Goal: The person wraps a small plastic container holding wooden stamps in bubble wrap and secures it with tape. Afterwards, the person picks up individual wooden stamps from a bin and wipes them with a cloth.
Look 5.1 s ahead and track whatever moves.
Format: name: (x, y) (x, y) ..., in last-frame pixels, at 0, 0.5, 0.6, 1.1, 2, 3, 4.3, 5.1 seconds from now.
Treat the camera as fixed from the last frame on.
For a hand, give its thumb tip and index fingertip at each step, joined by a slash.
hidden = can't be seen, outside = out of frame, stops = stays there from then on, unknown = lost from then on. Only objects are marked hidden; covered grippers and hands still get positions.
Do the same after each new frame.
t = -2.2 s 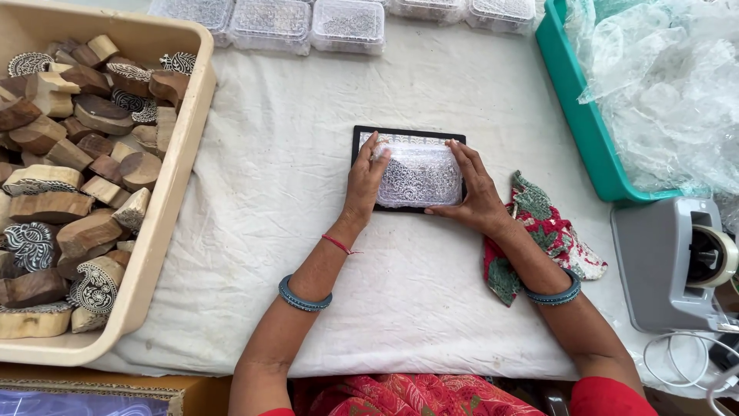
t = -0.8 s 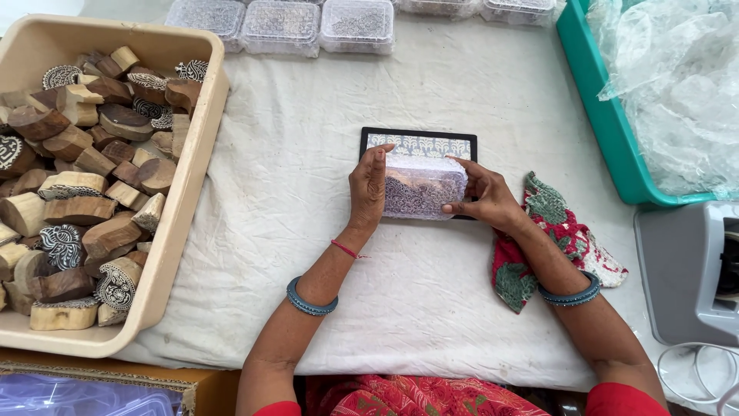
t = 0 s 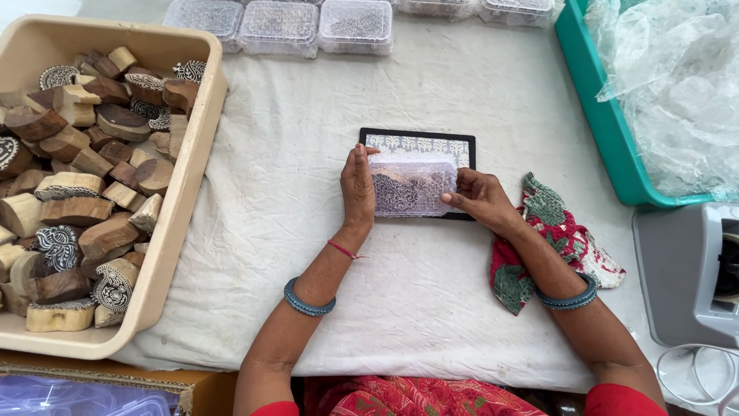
clear plastic container of wooden stamps: (412, 186) (411, 190) (412, 190) (413, 189) (413, 172) (416, 174) (402, 167) (373, 158)
left hand: (357, 149)/(379, 155) (365, 147)/(371, 167) (367, 146)/(370, 168) (352, 146)/(376, 153) (375, 144)/(377, 135) (380, 151)/(376, 143) (371, 152)/(363, 128) (341, 140)/(334, 125)
right hand: (443, 198)/(440, 178) (443, 202)/(439, 184) (442, 202)/(439, 184) (448, 193)/(444, 180) (443, 192)/(437, 187) (444, 197)/(439, 184) (432, 202)/(430, 172) (413, 165)/(411, 159)

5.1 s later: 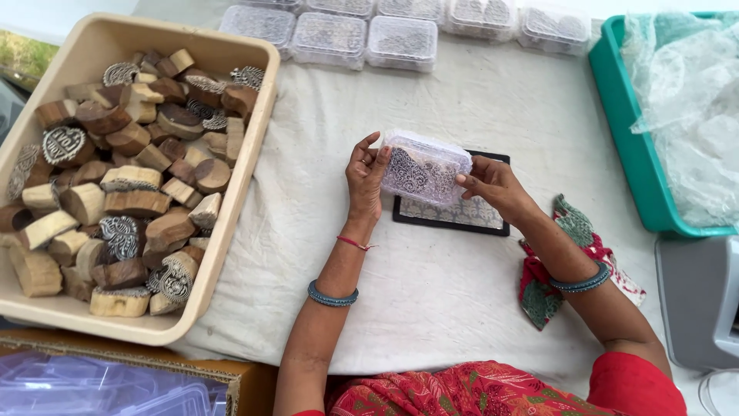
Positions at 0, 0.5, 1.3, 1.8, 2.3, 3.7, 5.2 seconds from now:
clear plastic container of wooden stamps: (424, 170) (391, 157) (369, 21) outside (239, 3) (253, 2) (253, 2)
left hand: (388, 150)/(380, 134) (352, 143)/(343, 132) (334, 144)/(340, 139) (346, 142)/(349, 145) (352, 140)/(355, 146) (365, 141)/(365, 143) (113, 305)/(86, 267)
right hand: (458, 178)/(453, 172) (424, 164)/(422, 159) (399, 17)/(401, 25) outside/(314, 6) outside/(282, 5) (417, 171)/(417, 151) (447, 198)/(440, 177)

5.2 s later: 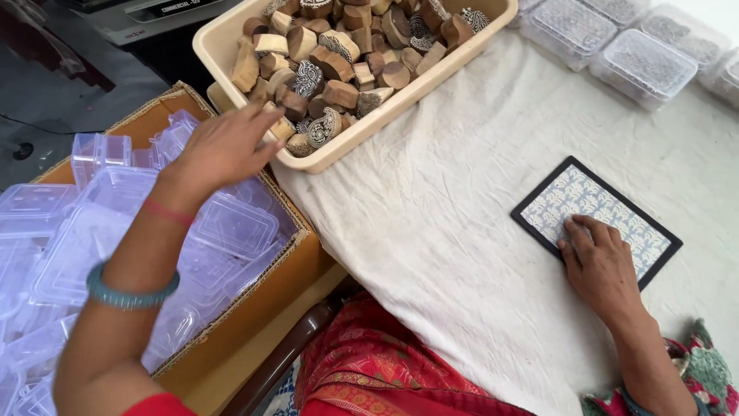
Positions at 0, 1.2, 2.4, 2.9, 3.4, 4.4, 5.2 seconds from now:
paisley carved wooden stamp: hidden (593, 222) (574, 199) hidden hidden (582, 199) (584, 193)
red, green and white cloth: (693, 376) (693, 376) (640, 366) (577, 210) (570, 219) (597, 221) (629, 222)
left hand: (281, 143)/(282, 110) (595, 192)/(589, 207) (566, 173)/(590, 196) (573, 186)/(591, 195) (573, 189)/(596, 201) (583, 175)/(582, 207) (601, 202)/(594, 190)
right hand: (561, 242)/(568, 221) (578, 232)/(610, 204) (630, 378)/(660, 345) (575, 226)/(592, 207) (563, 231)/(580, 209) (593, 233)/(610, 200) (636, 233)/(646, 211)

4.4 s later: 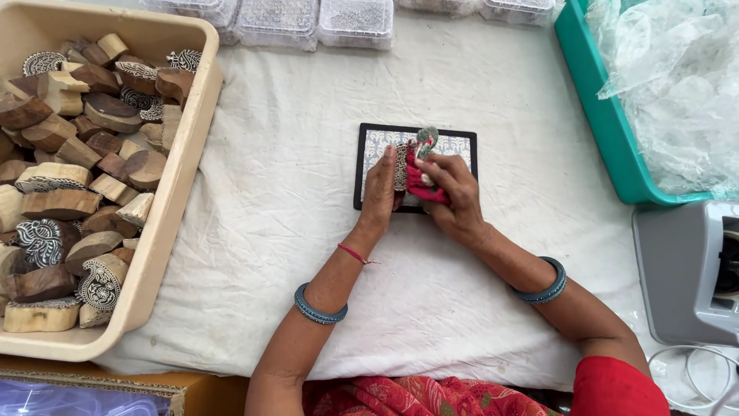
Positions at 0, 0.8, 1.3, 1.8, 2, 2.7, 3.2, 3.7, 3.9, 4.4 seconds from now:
paisley carved wooden stamp: (401, 168) (398, 162) (402, 176) (405, 176) (413, 170) (407, 163) (424, 172) (410, 165) (406, 164) (421, 171)
red, green and white cloth: (425, 171) (445, 156) (424, 160) (430, 161) (440, 159) (432, 167) (444, 160) (458, 143) (425, 168) (442, 161)
left hand: (386, 149)/(405, 172) (414, 162)/(403, 153) (414, 177)/(408, 164) (421, 178)/(411, 172) (429, 174)/(431, 164) (390, 150)/(415, 164) (412, 159)/(427, 179) (403, 158)/(406, 142) (398, 156)/(405, 138) (400, 156)/(417, 159)
right hand: (427, 190)/(418, 159) (454, 168)/(447, 149) (431, 178)/(427, 157) (444, 170)/(437, 155) (453, 162)/(443, 150) (444, 180)/(432, 153) (437, 167)/(439, 146) (462, 161)/(459, 136) (421, 185)/(432, 150) (421, 186)/(435, 158)

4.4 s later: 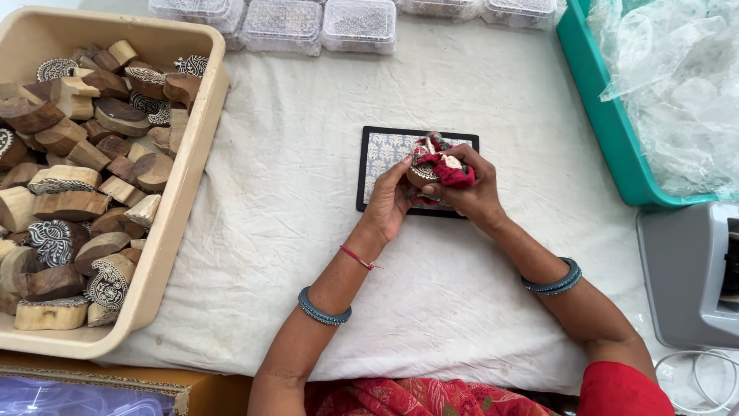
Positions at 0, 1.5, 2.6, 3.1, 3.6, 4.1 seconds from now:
paisley carved wooden stamp: (423, 173) (416, 176) (424, 161) (391, 169) (416, 195) hidden
red, green and white cloth: (445, 163) (441, 159) (449, 159) (411, 187) (429, 172) (415, 176)
left hand: (402, 158)/(419, 162) (432, 182)/(417, 173) (424, 175)/(418, 150) (375, 159)/(408, 161) (400, 167)/(427, 195) (385, 163)/(402, 159)
right hand: (423, 188)/(437, 160) (446, 179)/(438, 157) (447, 165)/(442, 145) (424, 210)/(412, 179) (429, 188)/(430, 161) (412, 204)/(416, 173)

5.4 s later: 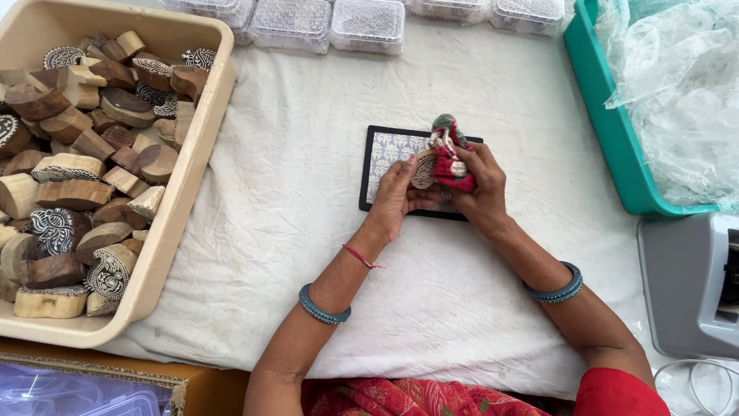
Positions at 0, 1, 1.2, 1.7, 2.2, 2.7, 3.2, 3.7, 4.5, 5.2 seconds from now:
paisley carved wooden stamp: (424, 170) (417, 167) (408, 162) (428, 168) (503, 143) (536, 164) stops
red, green and white cloth: (449, 156) (460, 149) (433, 175) (445, 176) (453, 182) (444, 185) (431, 175) stops
left hand: (409, 157)/(420, 166) (398, 156)/(420, 163) (388, 154)/(409, 162) (405, 159)/(423, 159) (415, 166)/(429, 167) (418, 165)/(425, 173) (307, 108)/(307, 98) (12, 240)/outside (79, 221)/(27, 213) (81, 203)/outside
right hand: (443, 179)/(449, 147) (469, 174)/(462, 146) (436, 199)/(438, 167) (420, 199)/(443, 146) (487, 158)/(510, 131) (499, 161)/(516, 128) (412, 210)/(408, 179) (412, 211)/(408, 182) (417, 213)/(413, 183) (419, 209)/(415, 179)

